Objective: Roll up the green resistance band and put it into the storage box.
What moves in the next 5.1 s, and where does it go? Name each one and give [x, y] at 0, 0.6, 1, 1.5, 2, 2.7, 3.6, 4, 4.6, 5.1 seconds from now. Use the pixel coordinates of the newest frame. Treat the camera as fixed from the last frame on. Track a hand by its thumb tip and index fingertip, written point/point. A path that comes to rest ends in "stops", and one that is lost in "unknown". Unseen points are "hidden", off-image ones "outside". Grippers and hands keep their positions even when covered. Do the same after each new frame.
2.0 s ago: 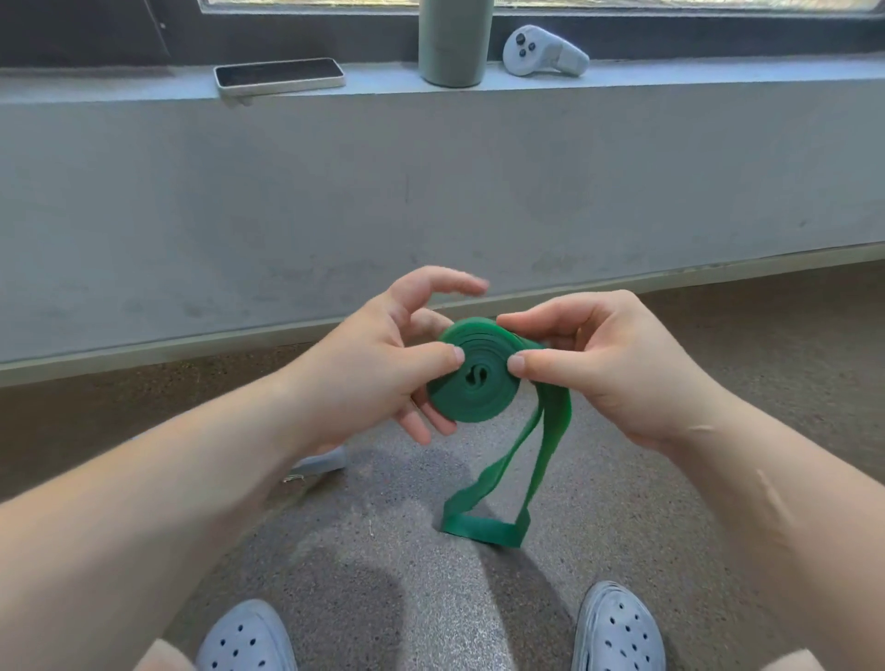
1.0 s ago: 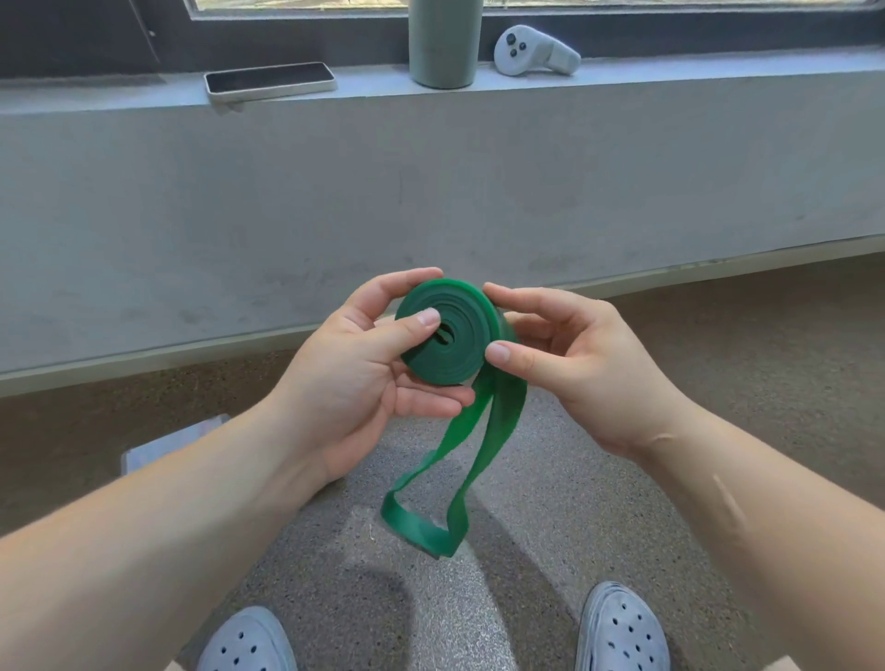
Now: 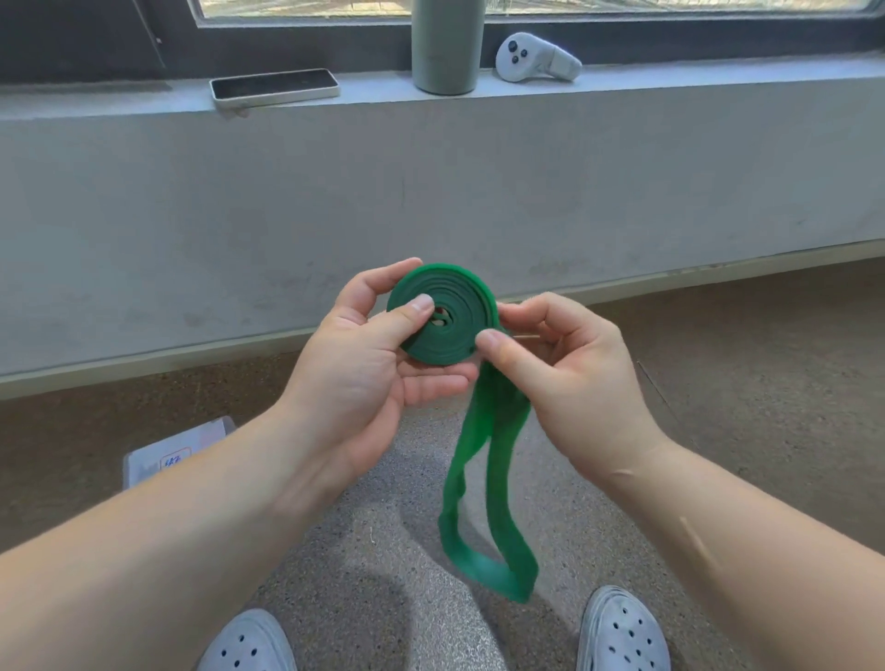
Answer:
green resistance band: [442, 317] [443, 311] [467, 372] [464, 331] [472, 338] [466, 375] [462, 343] [471, 386] [449, 339] [443, 329]
left hand: [432, 301]/[431, 266] [434, 298]/[424, 267] [460, 336]/[452, 311] [448, 321]/[466, 281] [456, 321]/[469, 286] [466, 363]/[489, 323] [456, 338]/[451, 314] [456, 383]/[508, 327] [449, 326]/[447, 286] [445, 317]/[443, 277]
right hand: [483, 339]/[491, 324] [477, 346]/[488, 299] [506, 368]/[493, 324] [501, 346]/[491, 287] [514, 342]/[509, 309] [511, 353]/[518, 322] [495, 351]/[497, 307] [503, 375]/[504, 331] [494, 364]/[502, 321] [498, 352]/[495, 307]

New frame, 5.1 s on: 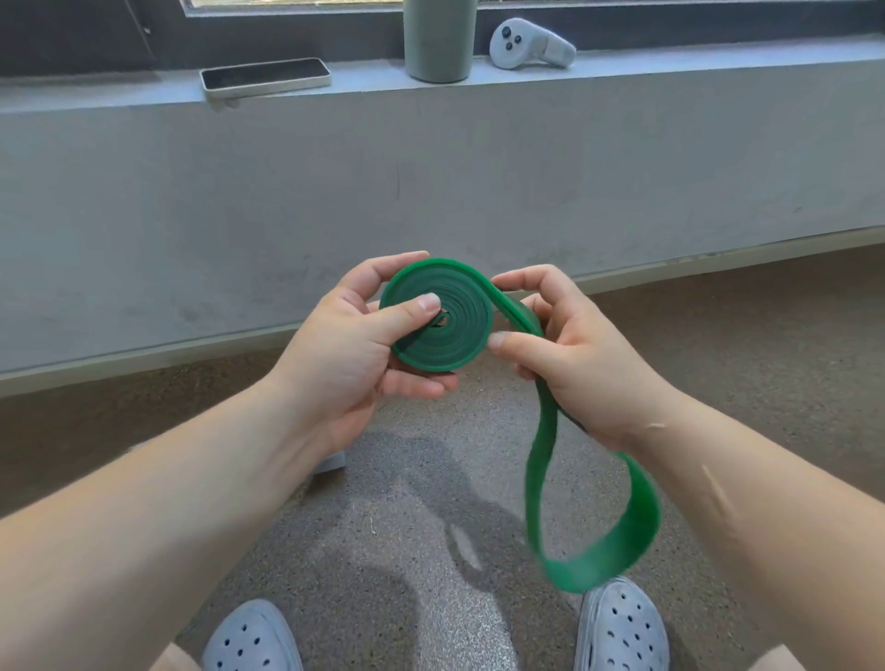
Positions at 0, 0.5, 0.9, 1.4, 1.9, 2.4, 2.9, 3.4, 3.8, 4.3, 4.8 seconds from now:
green resistance band: [437, 317] [434, 318] [452, 324] [491, 359] [473, 380] [455, 334] [462, 323] [473, 379] [461, 332] [437, 308] [452, 309]
left hand: [438, 304]/[436, 264] [434, 300]/[426, 270] [443, 311]/[434, 287] [453, 344]/[475, 293] [464, 360]/[486, 321] [437, 320]/[446, 279] [441, 315]/[442, 277] [466, 367]/[492, 299] [451, 332]/[457, 273] [425, 308]/[420, 255] [441, 310]/[433, 263]
right hand: [492, 339]/[489, 294] [493, 325]/[482, 302] [490, 325]/[492, 277] [529, 342]/[511, 299] [501, 353]/[514, 314] [512, 343]/[495, 291] [499, 335]/[498, 275] [505, 356]/[501, 290] [512, 333]/[528, 301] [509, 319]/[499, 296] [500, 319]/[509, 301]

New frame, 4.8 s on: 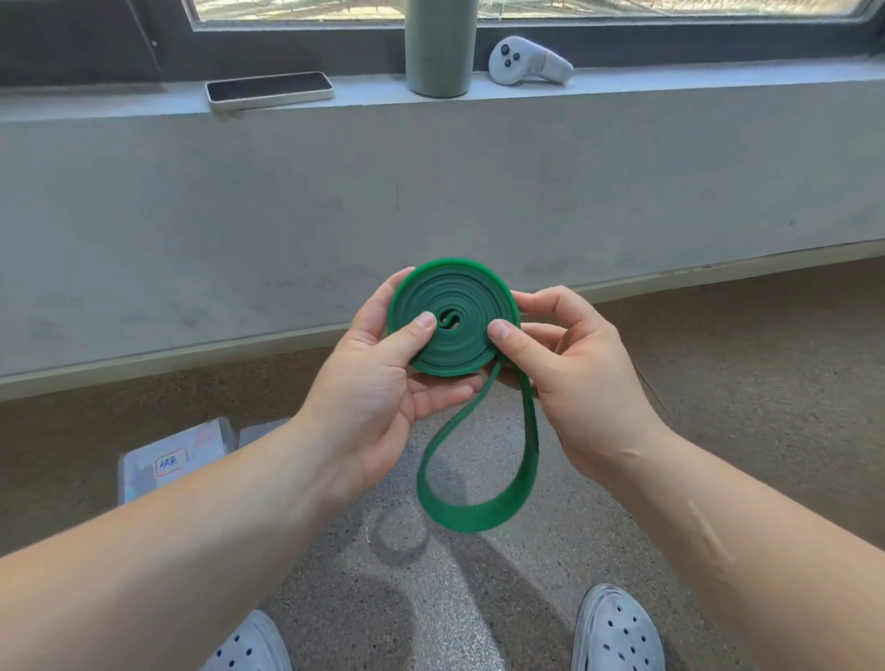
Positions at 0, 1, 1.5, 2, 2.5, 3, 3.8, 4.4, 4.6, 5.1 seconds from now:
green resistance band: [449, 318] [459, 347] [451, 336] [468, 390] [451, 342] [442, 334] [466, 310] [398, 325] [363, 343] [224, 369]
left hand: [438, 320]/[431, 273] [444, 342]/[458, 286] [447, 347]/[436, 297] [462, 393]/[481, 313] [444, 345]/[448, 284] [435, 336]/[427, 288] [445, 316]/[428, 308] [377, 341]/[376, 282] [339, 349]/[351, 299] [172, 391]/[157, 357]
right hand: [496, 329]/[505, 311] [511, 332]/[510, 317] [504, 338]/[498, 291] [510, 355]/[494, 326] [517, 314]/[512, 307] [516, 317]/[502, 307] [498, 304]/[512, 265] [430, 304]/[432, 270] [388, 320]/[392, 297] [248, 344]/[247, 327]

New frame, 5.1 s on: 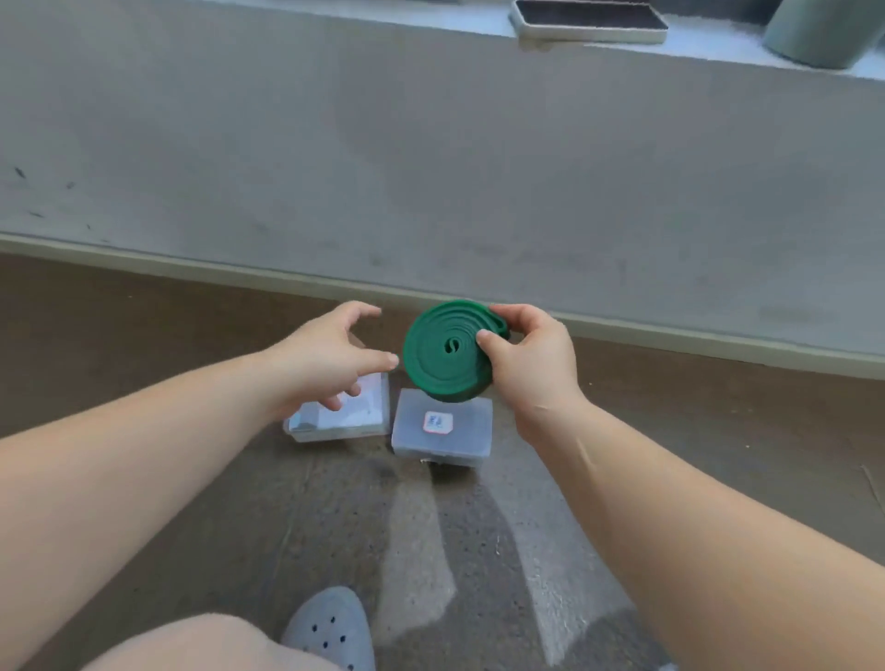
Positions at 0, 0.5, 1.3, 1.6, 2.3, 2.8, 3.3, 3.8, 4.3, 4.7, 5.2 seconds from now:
green resistance band: [451, 349] [413, 417] [461, 410] [593, 420] [656, 523] [659, 504] [594, 502] [583, 512] hidden hidden hidden
clear plastic storage box with white and pink lid: [339, 408] [339, 398] [378, 378] [512, 365] [582, 502] [600, 506] [584, 490] [591, 494] [601, 508] [599, 509] [599, 496]
left hand: [398, 358]/[382, 311] [334, 436]/[333, 357] [379, 417]/[381, 341] [510, 406]/[506, 343] [604, 530]/[567, 464] [596, 477]/[599, 470] [567, 439]/[572, 443] [574, 444]/[577, 444] [618, 565]/[587, 483] [606, 570]/[573, 474] [582, 548]/[580, 462]
right hand: [484, 330]/[487, 309] [435, 397]/[438, 380] [488, 393]/[491, 372] [625, 416]/[636, 395] [682, 521]/[689, 506] [685, 502]/[693, 485] [616, 495]/[622, 479] [612, 507]/[617, 508] [642, 535]/[630, 542] [612, 533]/[624, 544] [606, 527]/[615, 535]

